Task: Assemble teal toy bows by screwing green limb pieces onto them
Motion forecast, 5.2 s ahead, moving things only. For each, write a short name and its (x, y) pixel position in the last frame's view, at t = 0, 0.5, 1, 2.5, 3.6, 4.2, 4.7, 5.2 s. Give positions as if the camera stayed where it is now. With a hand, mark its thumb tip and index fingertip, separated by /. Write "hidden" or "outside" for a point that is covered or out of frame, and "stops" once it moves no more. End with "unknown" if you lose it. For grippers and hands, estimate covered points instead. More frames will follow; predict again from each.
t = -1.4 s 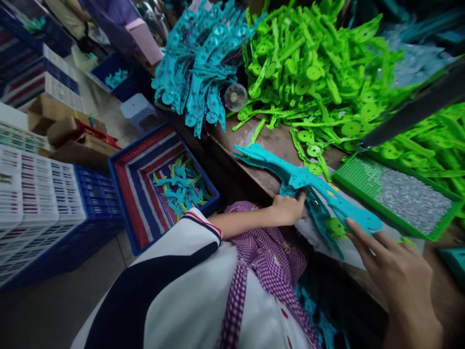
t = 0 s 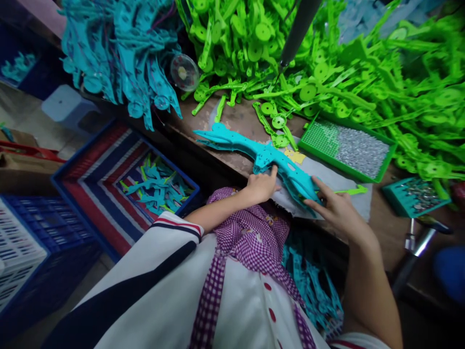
left hand: (280, 188)/(275, 165) (281, 188)/(275, 163) (281, 188)/(275, 161) (280, 188)/(274, 165) (274, 185)/(275, 166) (273, 185)/(276, 166) (271, 183)/(275, 167) (266, 188)/(272, 179)
right hand: (305, 199)/(308, 179) (314, 197)/(316, 176) (320, 192)/(323, 175) (304, 200)/(309, 184) (304, 200)/(309, 187) (307, 197)/(307, 188) (303, 200)/(306, 188) (297, 197)/(296, 181)

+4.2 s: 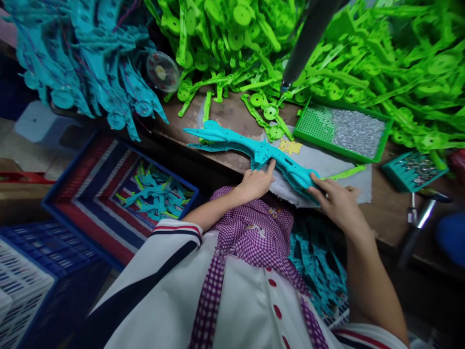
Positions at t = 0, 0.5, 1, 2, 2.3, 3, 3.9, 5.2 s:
teal bow cover shell: (264, 152) (262, 154) (264, 153) (265, 158) (267, 157) (269, 161) stops
grey electric screwdriver: (309, 39) (309, 39) (309, 39) (309, 39) (309, 39) hidden (388, 53) (402, 64)
left hand: (273, 179)/(272, 159) (270, 178)/(272, 160) (267, 184)/(271, 173) (248, 162)/(253, 152) (250, 159)/(253, 154) stops
right hand: (309, 187)/(307, 177) (305, 190)/(306, 177) (298, 188)/(296, 172) (259, 179)/(255, 158) (262, 178)/(257, 158) unknown

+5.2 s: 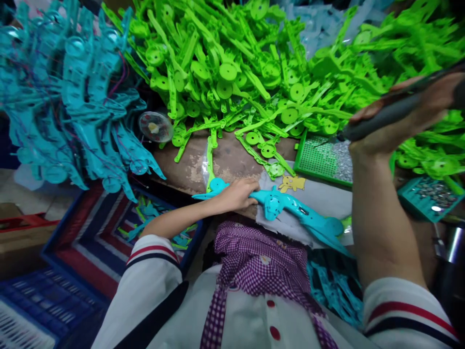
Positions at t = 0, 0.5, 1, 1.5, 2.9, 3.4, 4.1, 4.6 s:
grey electric screwdriver: (400, 109) (363, 168) (312, 163) (325, 162) (459, 163) (407, 183) (365, 206) (333, 208)
left hand: (256, 200)/(258, 193) (255, 200)/(258, 192) (255, 200)/(257, 193) (255, 201)/(257, 192) (259, 205)/(264, 188) (280, 207)/(279, 204) (260, 200)/(264, 189) (261, 198)/(265, 188)
right hand: (451, 77)/(388, 94) (342, 177)/(307, 172) (276, 176)/(274, 175) (302, 170)/(291, 168) outside/(404, 141) (393, 204)/(329, 179) (340, 225)/(310, 204) (300, 225)/(288, 210)

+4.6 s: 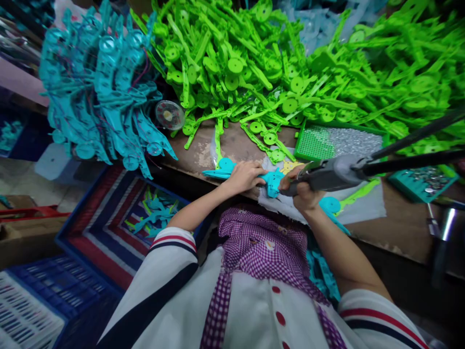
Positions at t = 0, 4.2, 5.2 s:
grey electric screwdriver: (327, 175) (313, 74) (313, 74)
right hand: (296, 184)/(287, 180) (326, 188)/(321, 184) (301, 186)/(302, 189)

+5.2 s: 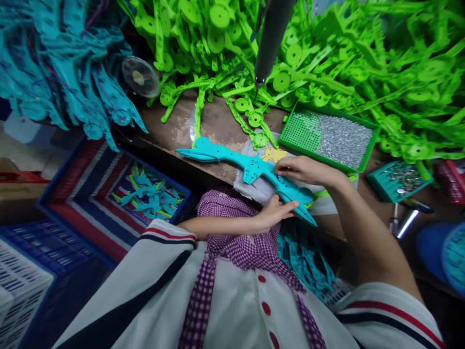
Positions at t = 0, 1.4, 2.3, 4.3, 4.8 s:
teal bow body with green limbs: (256, 171) (253, 171) (254, 172) (260, 176) (276, 179)
teal bow cover shell: (254, 168) (253, 169) (255, 170) (260, 174) (276, 177)
grey electric screwdriver: (273, 34) hidden (409, 69) (364, 154) (367, 147)
left hand: (300, 202)/(292, 200) (235, 164)/(242, 154) (237, 167)/(240, 159) (243, 170)/(248, 163) (253, 165)/(259, 153)

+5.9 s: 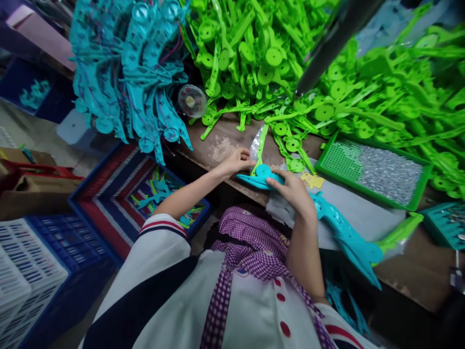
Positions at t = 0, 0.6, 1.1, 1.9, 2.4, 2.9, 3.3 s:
teal bow body with green limbs: (318, 207) (319, 210) (296, 212) (294, 221) (294, 209) (291, 204) (292, 199)
teal bow cover shell: (318, 204) (320, 206) (293, 209) (294, 217) (293, 205) (289, 200) (290, 195)
left hand: (261, 164)/(251, 156) (266, 178)/(262, 165) (270, 192)/(266, 167) (254, 231)/(258, 212) (263, 212)/(259, 208) (259, 201)/(252, 197) (250, 177)/(253, 170)
right hand: (267, 178)/(270, 172) (268, 185)/(267, 177) (264, 195)/(262, 193) (279, 208)/(273, 195) (270, 191)/(268, 189) (263, 182)/(261, 184) (259, 178)/(259, 178)

